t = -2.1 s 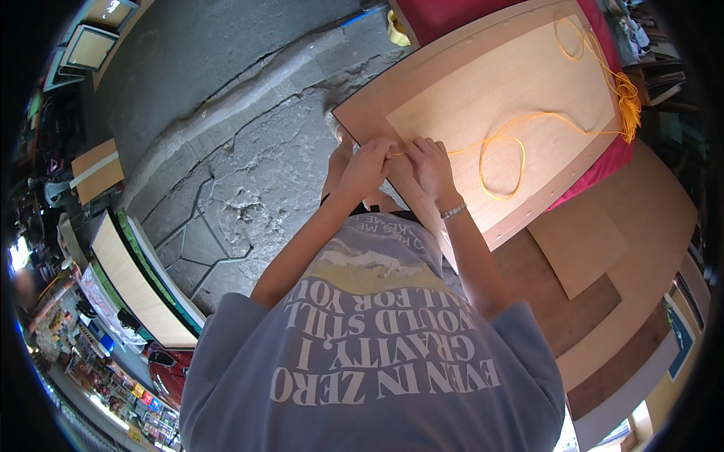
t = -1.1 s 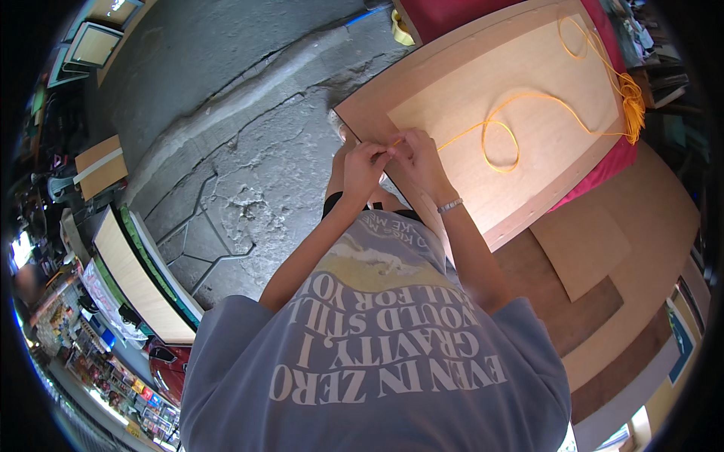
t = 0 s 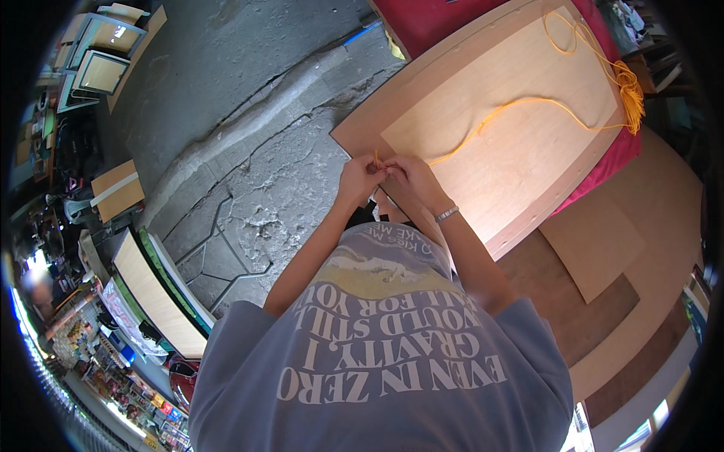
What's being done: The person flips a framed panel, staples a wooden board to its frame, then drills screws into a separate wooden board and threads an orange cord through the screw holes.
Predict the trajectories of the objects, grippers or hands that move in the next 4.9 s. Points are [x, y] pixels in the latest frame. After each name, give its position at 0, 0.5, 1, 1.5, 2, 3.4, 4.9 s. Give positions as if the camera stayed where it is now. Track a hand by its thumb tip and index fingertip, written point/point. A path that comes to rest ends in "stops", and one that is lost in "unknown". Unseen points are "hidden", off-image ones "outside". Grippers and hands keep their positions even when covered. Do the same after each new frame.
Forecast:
orange cord bundle: [503, 107] [500, 113] [497, 113] [499, 118] [499, 119] [504, 124] [505, 131]
right hand: [388, 165]/[391, 170] [395, 171]/[397, 171] [395, 170]/[396, 168] [396, 169]/[394, 164] [398, 168]/[396, 164] [407, 174]/[399, 167] [393, 159]/[395, 161]

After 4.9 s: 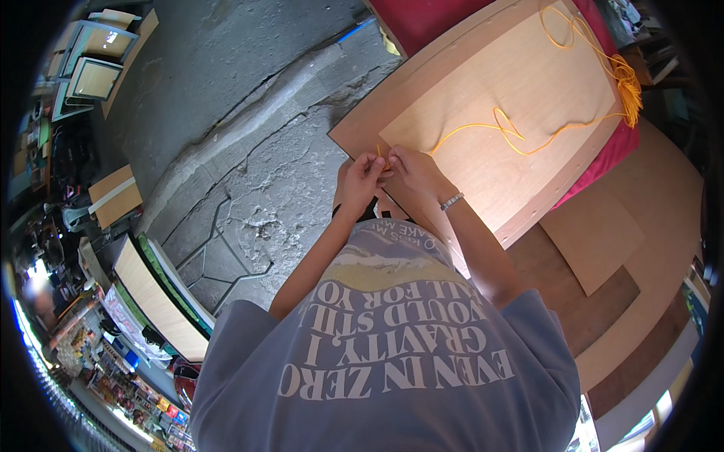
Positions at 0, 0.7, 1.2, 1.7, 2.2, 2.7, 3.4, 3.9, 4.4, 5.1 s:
orange cord bundle: [503, 128] [506, 121] [499, 136] [496, 133] [500, 110] [496, 118] [512, 91] [546, 120] [626, 190] [609, 167]
left hand: [383, 161]/[384, 164] [396, 171]/[390, 171] [401, 161]/[400, 162] [400, 161]/[400, 160] [399, 158]/[395, 156] [396, 160]/[397, 163] [396, 155]/[395, 158] [424, 162]/[421, 156] [539, 173]/[536, 162] [603, 102]/[596, 81]
right hand: [392, 158]/[394, 160] [401, 162]/[405, 162] [414, 166]/[410, 161] [409, 158]/[410, 157] [403, 154]/[403, 156] [406, 156]/[407, 162] [420, 161]/[419, 160] [475, 139]/[476, 132] [677, 216]/[684, 212] [591, 248]/[596, 237]

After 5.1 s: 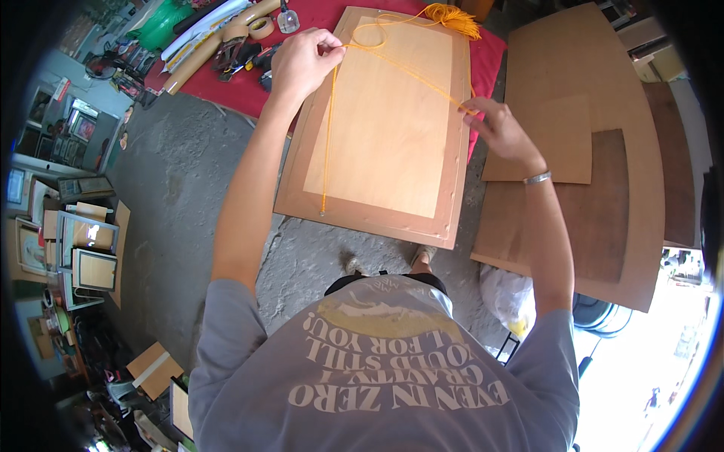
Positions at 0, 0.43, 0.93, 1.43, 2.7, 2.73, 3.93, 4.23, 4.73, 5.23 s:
orange cord bundle: [396, 66] [452, 64] [484, 15] [463, 5] [450, 27] [449, 26] [445, 22] [444, 5] [415, 32] [439, 27]
left hand: [345, 48]/[335, 45] [359, 53]/[352, 50] [358, 66]/[352, 68] [412, 95]/[395, 103] [420, 38]/[415, 41] [420, 37]/[415, 41] [444, 32]/[465, 49] [454, 18]/[450, 24] [444, 48]/[452, 60] [471, 69]/[478, 78]
right hand: [467, 116]/[466, 108] [522, 88]/[521, 88] [522, 65]/[524, 66] [504, 27]/[506, 27] [494, 3]/[493, 4] [492, 2]/[491, 3] [353, 23]/[340, 23] [350, 28]/[330, 25] [336, 27]/[327, 31] [345, 35]/[334, 36]

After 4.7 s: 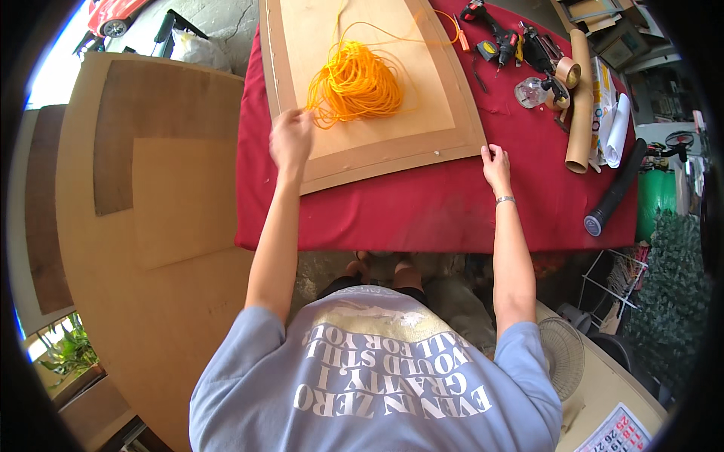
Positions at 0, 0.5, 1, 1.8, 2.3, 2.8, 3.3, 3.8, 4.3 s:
orange cord bundle: [355, 85] [329, 151] [329, 151] [329, 151] [329, 151] [329, 151] [329, 151] [329, 151] [323, 157]
framed wooden panel: [364, 73] [356, 73] [354, 104] [349, 115] stops
yellow utility knife: [519, 49] [519, 49] [519, 49] [519, 49] [519, 49] [520, 48] [541, 50] [523, 174] [518, 171]
left hand: [312, 118]/[297, 120] [279, 170]/[268, 169] [267, 215]/[256, 207] [493, 166]/[489, 145] [488, 171]/[486, 151] [490, 170]/[488, 151] [490, 167]/[488, 150] [392, 100]/[381, 92] [413, 246]/[414, 238]
right hand: [483, 146]/[491, 146] [460, 126]/[477, 135] [446, 199]/[462, 208] [575, 83]/[569, 83] [511, 49]/[510, 44] [511, 57]/[520, 43] [546, 61]/[547, 53] [525, 193]/[531, 181] [409, 146]/[410, 129]

